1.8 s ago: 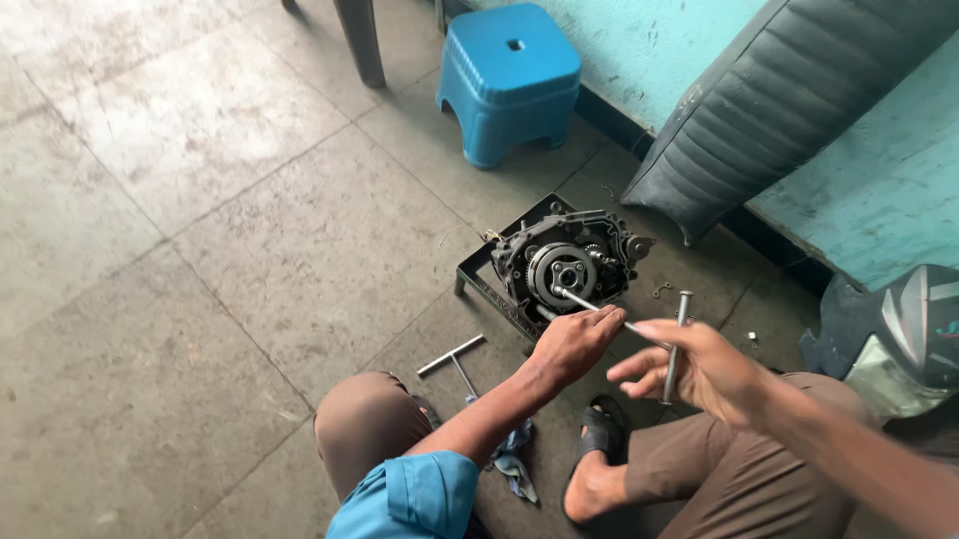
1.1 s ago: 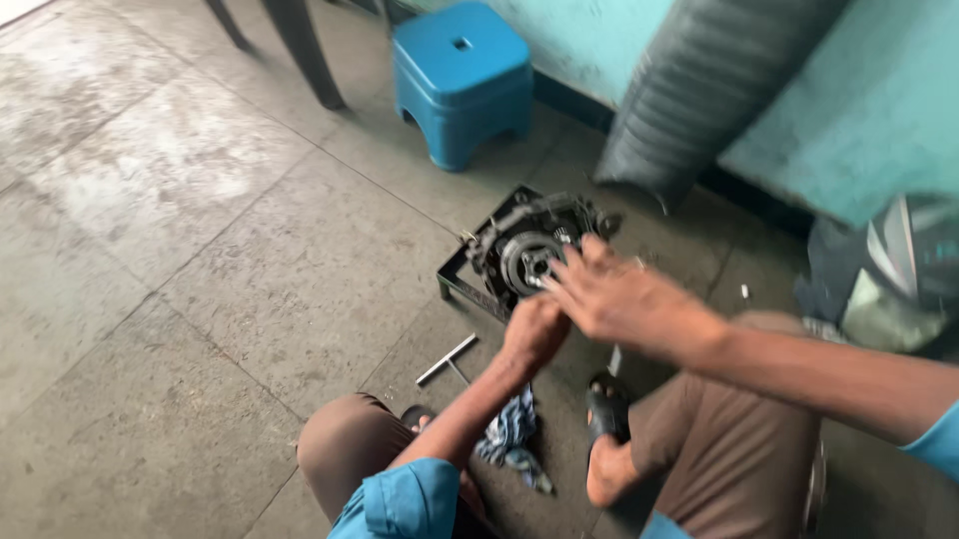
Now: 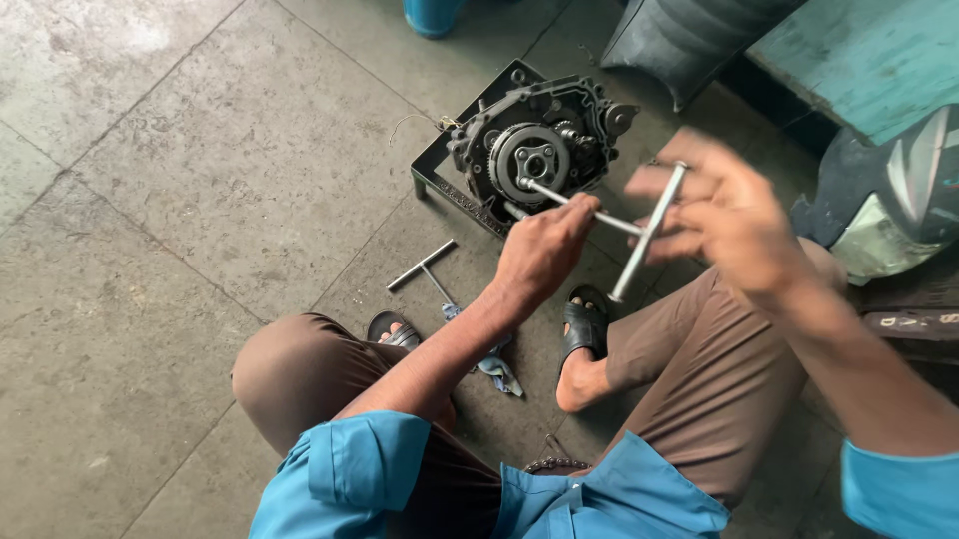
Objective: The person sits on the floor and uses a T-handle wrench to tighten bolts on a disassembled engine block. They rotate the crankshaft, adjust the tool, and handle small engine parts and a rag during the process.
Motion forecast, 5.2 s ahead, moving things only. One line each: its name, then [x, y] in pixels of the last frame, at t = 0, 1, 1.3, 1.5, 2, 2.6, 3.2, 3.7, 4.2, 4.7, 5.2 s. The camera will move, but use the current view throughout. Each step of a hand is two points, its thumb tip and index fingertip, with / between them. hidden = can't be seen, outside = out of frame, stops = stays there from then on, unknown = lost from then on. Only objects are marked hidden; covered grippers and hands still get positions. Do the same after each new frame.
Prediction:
large steel T-handle socket wrench: [602, 217] [597, 218] [587, 217] [590, 221] [574, 194] [550, 239] [567, 230] [582, 230] [569, 232] [561, 239] [560, 239]
left hand: [581, 222]/[590, 202] [577, 217]/[577, 199] [568, 219]/[577, 203] [579, 221]/[582, 203] [544, 201]/[547, 194] [579, 212]/[542, 216] [574, 232]/[573, 217] [574, 230]/[589, 209] [577, 208]/[550, 220] [573, 219]/[551, 218] [555, 255]/[562, 225]
right hand: [677, 180]/[700, 95] [642, 276]/[613, 200] [612, 229]/[598, 242] [640, 224]/[655, 142] [623, 223]/[650, 160] [607, 242]/[618, 212] [612, 287]/[584, 221] [650, 263]/[735, 217] [636, 262]/[665, 227] [559, 255]/[576, 247] [552, 256]/[575, 247]

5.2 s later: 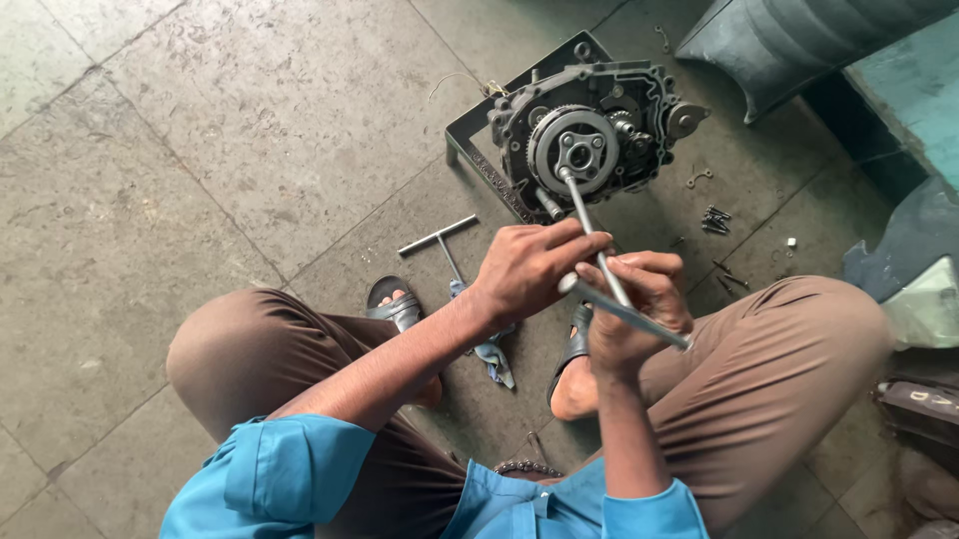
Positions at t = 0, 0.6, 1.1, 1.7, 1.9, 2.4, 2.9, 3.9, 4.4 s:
large steel T-handle socket wrench: [596, 250] [606, 245] [608, 256] [611, 259] [597, 262] [607, 255] [606, 260] [610, 256] [616, 252]
left hand: [587, 266]/[602, 234] [603, 249]/[611, 222] [618, 250]/[599, 230] [599, 256]/[605, 227] [604, 253]/[589, 235] [598, 261]/[610, 229] [593, 252]/[599, 228] stops
right hand: [584, 268]/[612, 263] [602, 263]/[619, 239] [607, 264]/[611, 253] [605, 263]/[623, 256] [600, 268]/[607, 254] [602, 258]/[622, 253] [593, 255]/[614, 248] [600, 254]/[625, 252] [610, 265]/[630, 239]

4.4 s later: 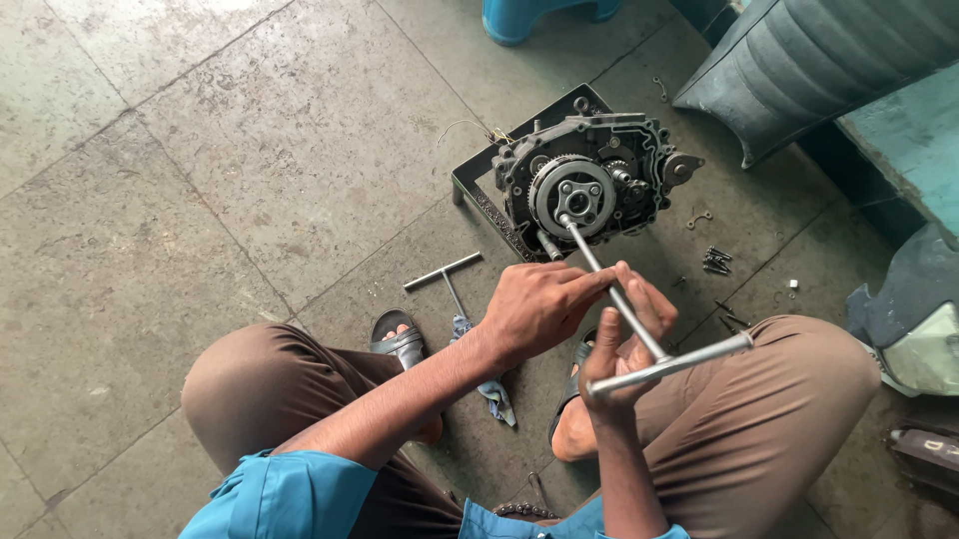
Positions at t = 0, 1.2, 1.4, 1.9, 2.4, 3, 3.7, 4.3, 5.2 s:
large steel T-handle socket wrench: [616, 296] [605, 311] [610, 305] [593, 300] [606, 309] [599, 299] [603, 305] [601, 308] [605, 287]
left hand: [600, 294]/[608, 274] [603, 298]/[602, 275] [599, 303]/[615, 279] [605, 295]/[575, 295] [600, 302]/[599, 285] [598, 306]/[606, 281] [605, 305]/[610, 282] [602, 313]/[602, 293] [595, 286]/[599, 266]
right hand: [610, 310]/[628, 286] [603, 310]/[606, 300] [613, 310]/[611, 288] [586, 314]/[610, 320] [606, 318]/[624, 295] [607, 319]/[621, 306] [606, 318]/[616, 301] [608, 326]/[616, 316] [658, 299]/[686, 283]

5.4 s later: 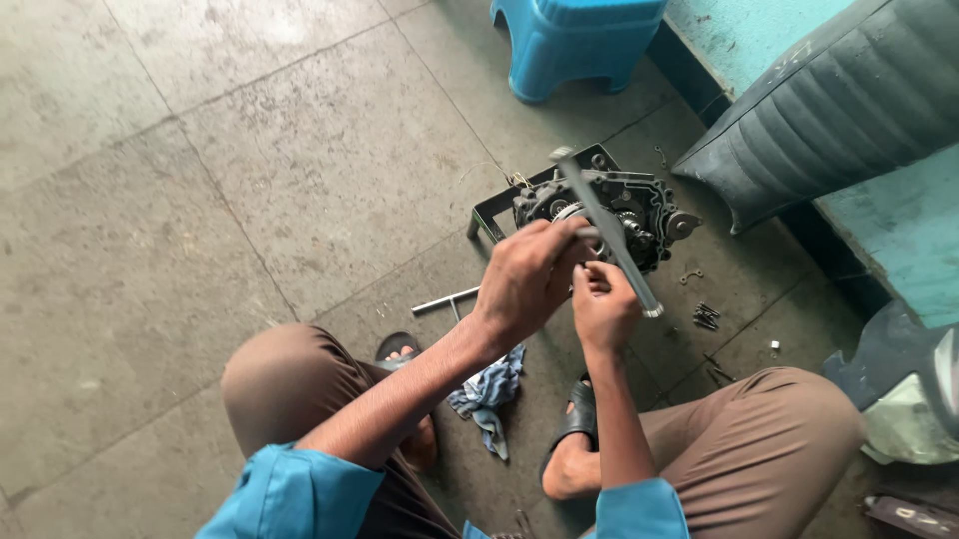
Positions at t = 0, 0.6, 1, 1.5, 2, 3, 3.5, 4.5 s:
large steel T-handle socket wrench: [581, 234] [575, 233] [587, 246] [591, 249] [595, 253] [443, 226] [445, 245] [613, 288]
left hand: [582, 253]/[586, 234] [574, 243]/[579, 216] [588, 256]/[589, 232] [589, 260]/[589, 235] [588, 262]/[592, 238] [458, 209]/[447, 225] [468, 242]/[453, 251] [587, 295]/[583, 296]
right hand: [583, 271]/[593, 266] [583, 257]/[590, 262] [579, 250]/[591, 255] [575, 251]/[590, 265] [584, 247]/[592, 252] [681, 353]/[688, 357] [681, 340]/[688, 343] [716, 401]/[727, 346]

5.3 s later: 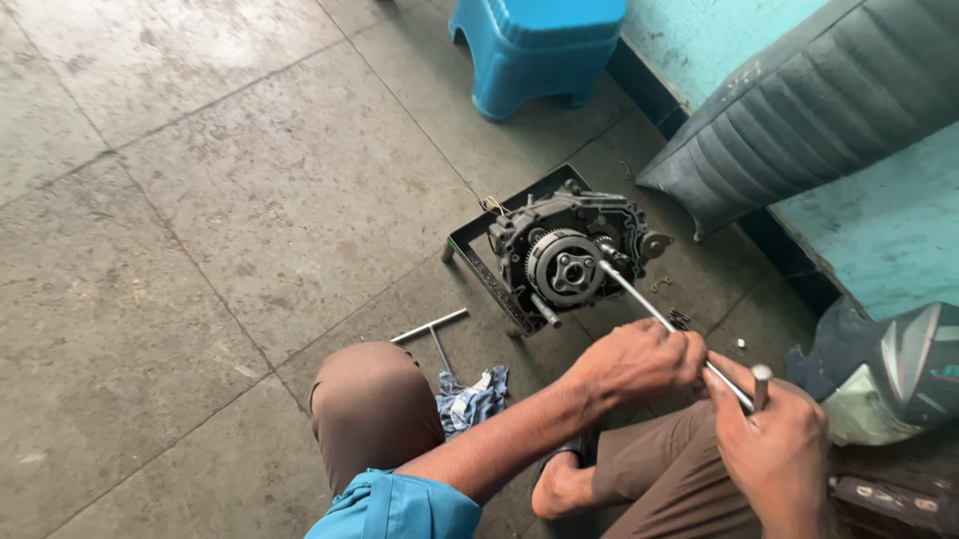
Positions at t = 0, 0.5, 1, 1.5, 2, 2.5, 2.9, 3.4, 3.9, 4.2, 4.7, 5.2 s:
large steel T-handle socket wrench: [692, 349] [691, 346] [691, 340] [665, 326] [673, 317] [666, 310] [677, 319] [670, 301] [677, 304] [673, 307] [681, 307] [679, 314]
left hand: [683, 356]/[668, 349] [676, 346]/[665, 345] [677, 346]/[665, 344] [663, 341]/[661, 334] [655, 324]/[648, 319] [664, 335]/[670, 319] [668, 330]/[666, 325] [676, 318]/[666, 313] [662, 312]/[659, 310] [670, 321]/[665, 312] [659, 314]/[654, 312] [653, 316]/[648, 312]
right hand: [717, 376]/[717, 357] [716, 366]/[717, 352] [716, 362]/[714, 349] [703, 373]/[690, 346] [772, 312]/[769, 259] [684, 353]/[679, 331] [714, 371]/[719, 359] [727, 321]/[698, 289] [746, 328]/[719, 293] [720, 340]/[704, 328] [773, 286]/[767, 237] [731, 380]/[691, 344]

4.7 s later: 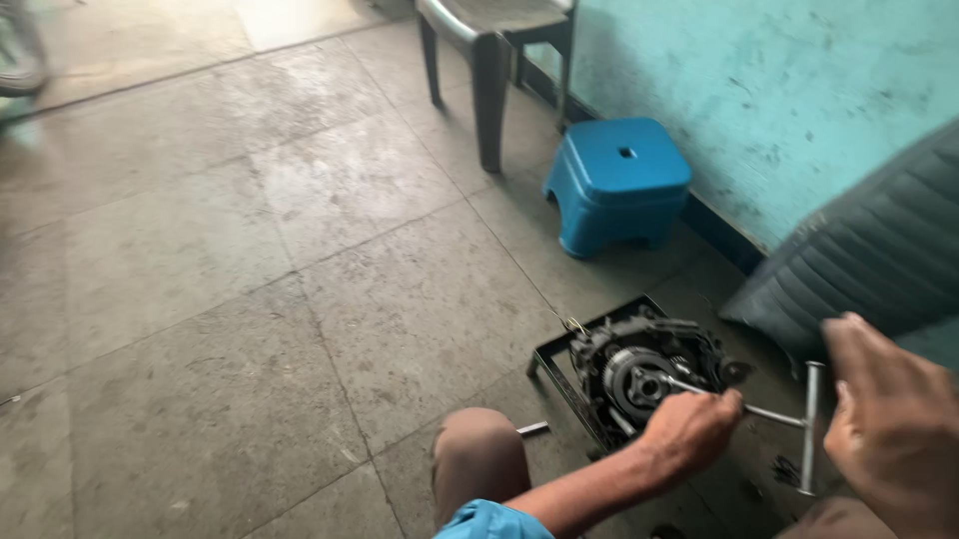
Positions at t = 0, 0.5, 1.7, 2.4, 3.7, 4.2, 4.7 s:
large steel T-handle socket wrench: [746, 409] [738, 412] [731, 399] [720, 400] [714, 387] [719, 400] [721, 422]
left hand: [723, 414]/[718, 412] [716, 414]/[711, 410] [713, 397]/[700, 397] [706, 399]/[707, 394] [715, 389]/[690, 391] [727, 418]/[743, 390] [721, 450]/[753, 420]
right hand: [833, 389]/[820, 340] [793, 482]/[743, 437] [789, 426]/[780, 393] [797, 428]/[822, 385] [808, 402]/[810, 388] [670, 381]/[690, 375] [669, 386]/[671, 368]

